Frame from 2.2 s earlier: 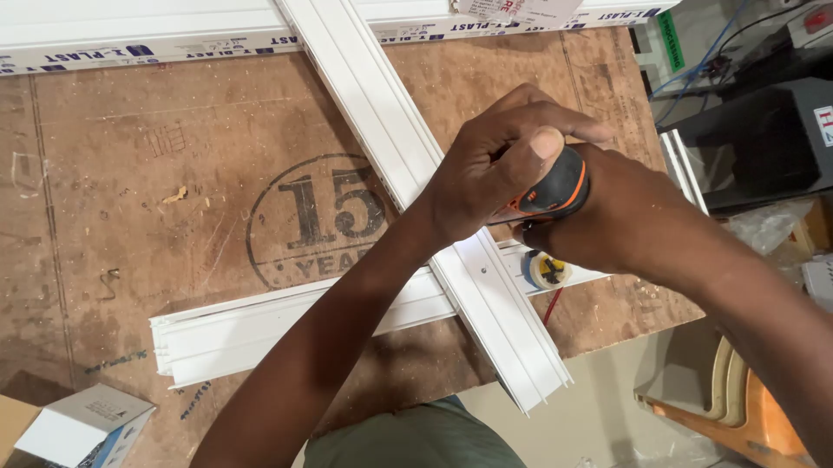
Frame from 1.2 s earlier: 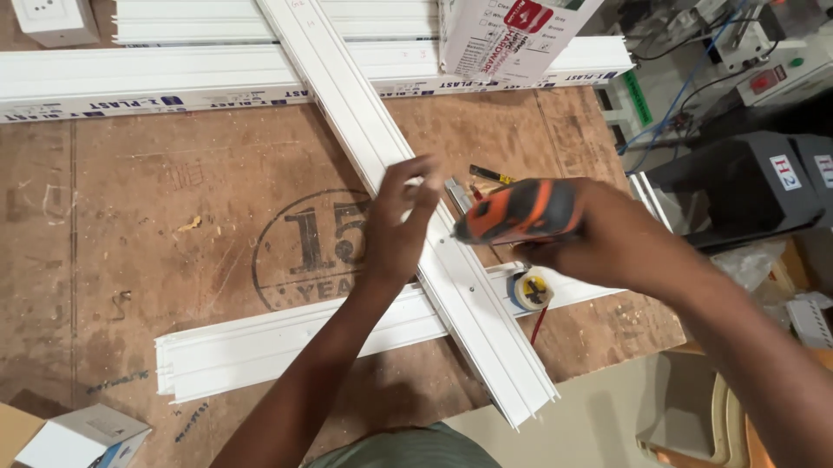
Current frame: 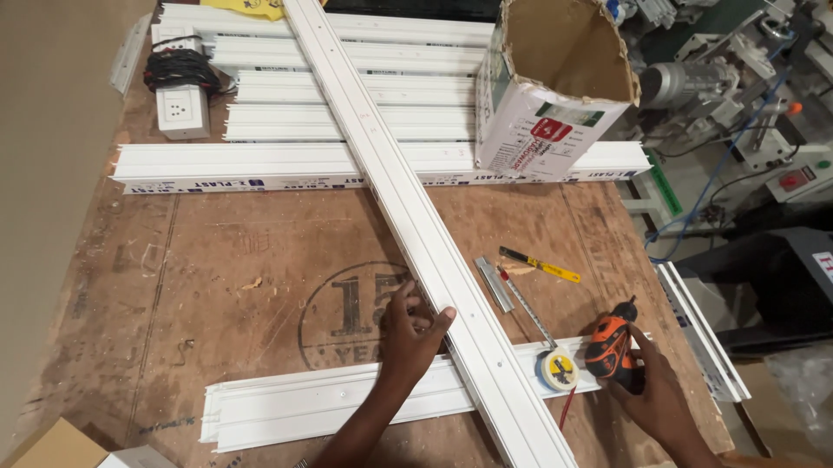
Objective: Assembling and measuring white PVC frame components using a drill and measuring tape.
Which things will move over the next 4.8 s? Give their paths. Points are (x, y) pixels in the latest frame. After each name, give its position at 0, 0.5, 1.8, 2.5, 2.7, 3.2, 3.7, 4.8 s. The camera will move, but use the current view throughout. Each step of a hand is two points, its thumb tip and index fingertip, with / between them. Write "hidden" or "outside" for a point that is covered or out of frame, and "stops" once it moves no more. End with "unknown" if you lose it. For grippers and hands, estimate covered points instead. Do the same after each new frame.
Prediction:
long white PVC profile: (418, 234) (411, 235) (460, 237) (411, 244) (415, 241) (408, 242) stops
short steel channel piece: (493, 282) (493, 282) (493, 282) (493, 282) (493, 282) (493, 282) (475, 273) (526, 368)
left hand: (453, 312)/(409, 283) (452, 300)/(405, 278) (486, 268)/(434, 247) (420, 262)/(397, 254) (418, 256)/(395, 251) (409, 330)/(382, 299) (403, 335)/(390, 313) (413, 338)/(404, 327)
right hand: (599, 379)/(633, 325) (550, 427)/(560, 409) (554, 458)/(575, 426) (509, 450)/(516, 431) (517, 461)/(516, 425) (498, 414)/(513, 369) (488, 301)/(490, 291) (554, 379)/(556, 354)

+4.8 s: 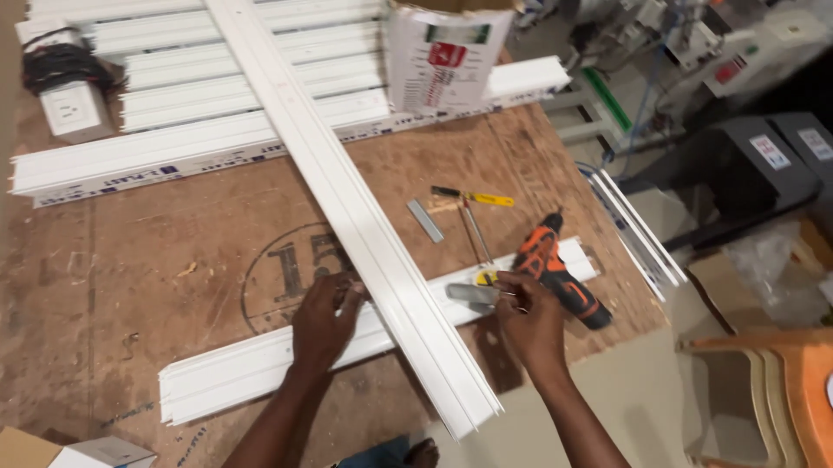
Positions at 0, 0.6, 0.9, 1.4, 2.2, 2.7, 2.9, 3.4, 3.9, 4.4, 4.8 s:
long white PVC profile: (350, 208) (362, 228) (361, 226) (360, 226) (367, 238) (370, 243) (376, 239) (379, 238) (381, 246) (387, 248) (393, 254)
short steel channel piece: (472, 294) (543, 415) (524, 446) (512, 447) (515, 441) (511, 448) (505, 444) (507, 442) (498, 454) (509, 455) (518, 454)
left hand: (360, 288)/(352, 280) (366, 287)/(358, 286) (369, 289)/(363, 288) (369, 290)/(361, 284) (388, 314)/(376, 270) stops
right hand: (502, 300)/(501, 277) (576, 451)/(575, 436) outside/(551, 467) outside outside/(540, 458) outside/(533, 467) outside/(524, 467) outside/(517, 444) (508, 462)/(506, 458) outside/(508, 443) outside/(516, 439)

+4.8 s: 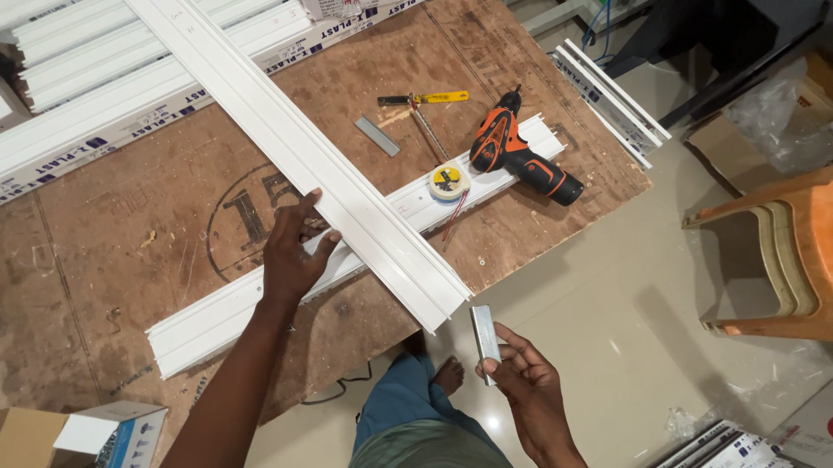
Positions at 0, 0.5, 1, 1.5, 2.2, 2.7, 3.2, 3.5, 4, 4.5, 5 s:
long white PVC profile: (298, 159) (288, 152) (288, 152) (288, 152) (288, 152) (288, 152) (288, 152) (288, 152) (288, 152) (288, 152) (280, 161)
short steel channel piece: (485, 341) (491, 363) (498, 375) (504, 378) (510, 377) (508, 385) (519, 399) (513, 396) (490, 423) (498, 352) (478, 322)
left hand: (342, 234)/(317, 191) (464, 332)/(451, 290) (503, 339)/(494, 346) (502, 341)/(506, 343) (504, 349)/(502, 351) (504, 347)/(506, 358) (510, 361)/(512, 357) (506, 349)/(508, 354) (518, 381)/(514, 378) (427, 221)/(416, 216) (427, 197)/(410, 192)
right hand: (486, 362)/(489, 331) (492, 393)/(501, 351) (497, 404)/(507, 360) (503, 406)/(510, 372) (506, 407)/(517, 372) (501, 414)/(512, 382) (527, 412)/(525, 375) (517, 410)/(519, 374) (515, 409)/(526, 364) (532, 367)/(533, 365) (505, 344)/(507, 344)

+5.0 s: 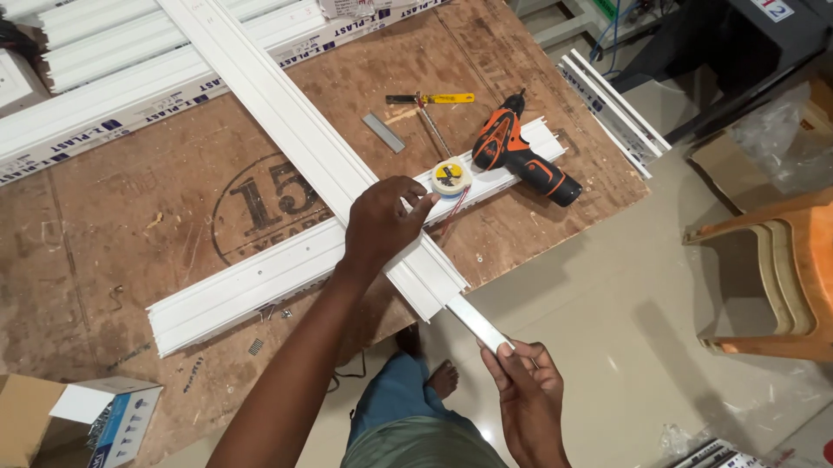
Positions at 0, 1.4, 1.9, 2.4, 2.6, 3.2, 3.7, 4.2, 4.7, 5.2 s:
blue and yellow tape measure: (450, 177) (450, 177) (450, 177) (450, 177) (450, 177) (445, 185) (548, 336) (564, 442) (565, 439) (569, 435)
left hand: (437, 200)/(421, 194) (432, 200)/(419, 204) (432, 199)/(419, 204) (430, 198)/(420, 201) (432, 199)/(420, 201) (420, 188)/(410, 193) stops
right hand: (507, 347)/(508, 347) (460, 320)/(457, 299) (460, 321)/(455, 302) (462, 332)/(484, 281) (485, 308)/(506, 272) (433, 196)/(446, 167) (552, 346)/(545, 304) (569, 447)/(558, 409) (566, 440)/(551, 406) (585, 432)/(552, 407)

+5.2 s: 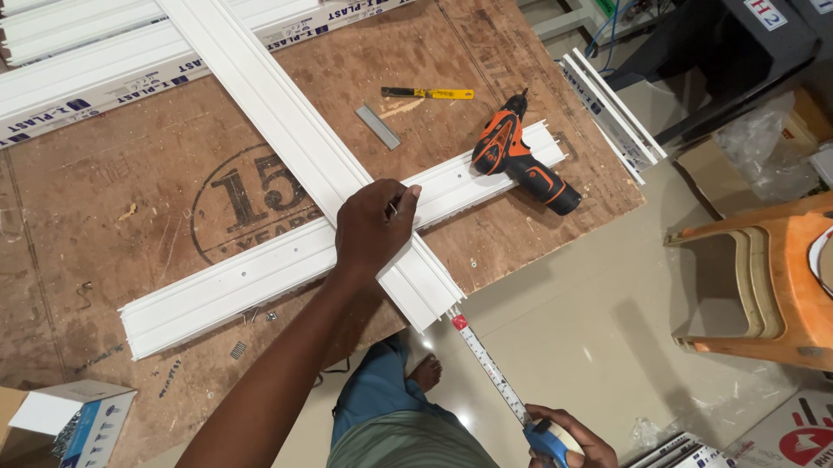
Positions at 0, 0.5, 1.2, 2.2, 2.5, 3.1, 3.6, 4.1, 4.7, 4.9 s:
long white PVC profile: (314, 156) (316, 157) (326, 160) (341, 165) (342, 166) (342, 160) (348, 170) stops
blue and yellow tape measure: (552, 443) (541, 436) (503, 382) (467, 325) (466, 324) (518, 374) (555, 342) (508, 366) (487, 335) (490, 328)
left hand: (417, 190)/(404, 204) (417, 190)/(404, 204) (418, 189)/(407, 200) (416, 189)/(406, 200) (419, 190)/(408, 201) (432, 193)/(420, 204) (359, 275)/(361, 261) (279, 346)/(283, 324) (284, 333)/(286, 322) (280, 328)/(282, 313)
right hand: (569, 442)/(536, 413) (558, 431)/(527, 403) (517, 391)/(488, 351) (486, 331)/(485, 290) (486, 329)/(484, 289) (531, 377)/(533, 337) (607, 370)/(604, 350) (528, 368)/(526, 327) (507, 334)/(511, 302) (509, 331)/(517, 302)

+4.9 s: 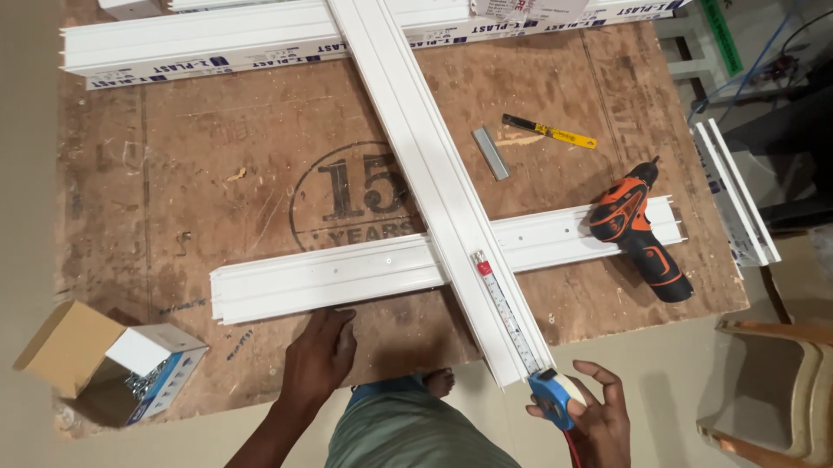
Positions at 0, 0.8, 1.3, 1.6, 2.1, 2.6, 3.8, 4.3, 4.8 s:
orange and black cordless drill: (631, 225) (631, 225) (631, 225) (631, 225) (631, 225) (631, 225) (630, 207) (701, 246) (639, 262)
blue and yellow tape measure: (556, 396) (572, 408) (584, 430) (578, 419) (576, 418) (614, 420) (523, 218) stops
small metal screw: hidden hidden (463, 213) (470, 216) (472, 219) (473, 219) (462, 224) (460, 227) (464, 232)
left hand: (348, 332)/(352, 318) (436, 248)/(445, 237) (458, 221)/(467, 214) (466, 220)/(478, 202) (467, 226)/(475, 179) (464, 229)/(475, 187) (454, 238)/(460, 188) (452, 244)/(459, 194) (454, 241)/(463, 196)
right hand: (569, 402)/(579, 368) (556, 412)/(576, 388) (604, 419)/(602, 411) (569, 420)/(580, 401) (550, 425)/(587, 395) (604, 418)/(623, 396) (596, 228)/(633, 165) (637, 250)/(654, 212) (592, 286)/(573, 224)

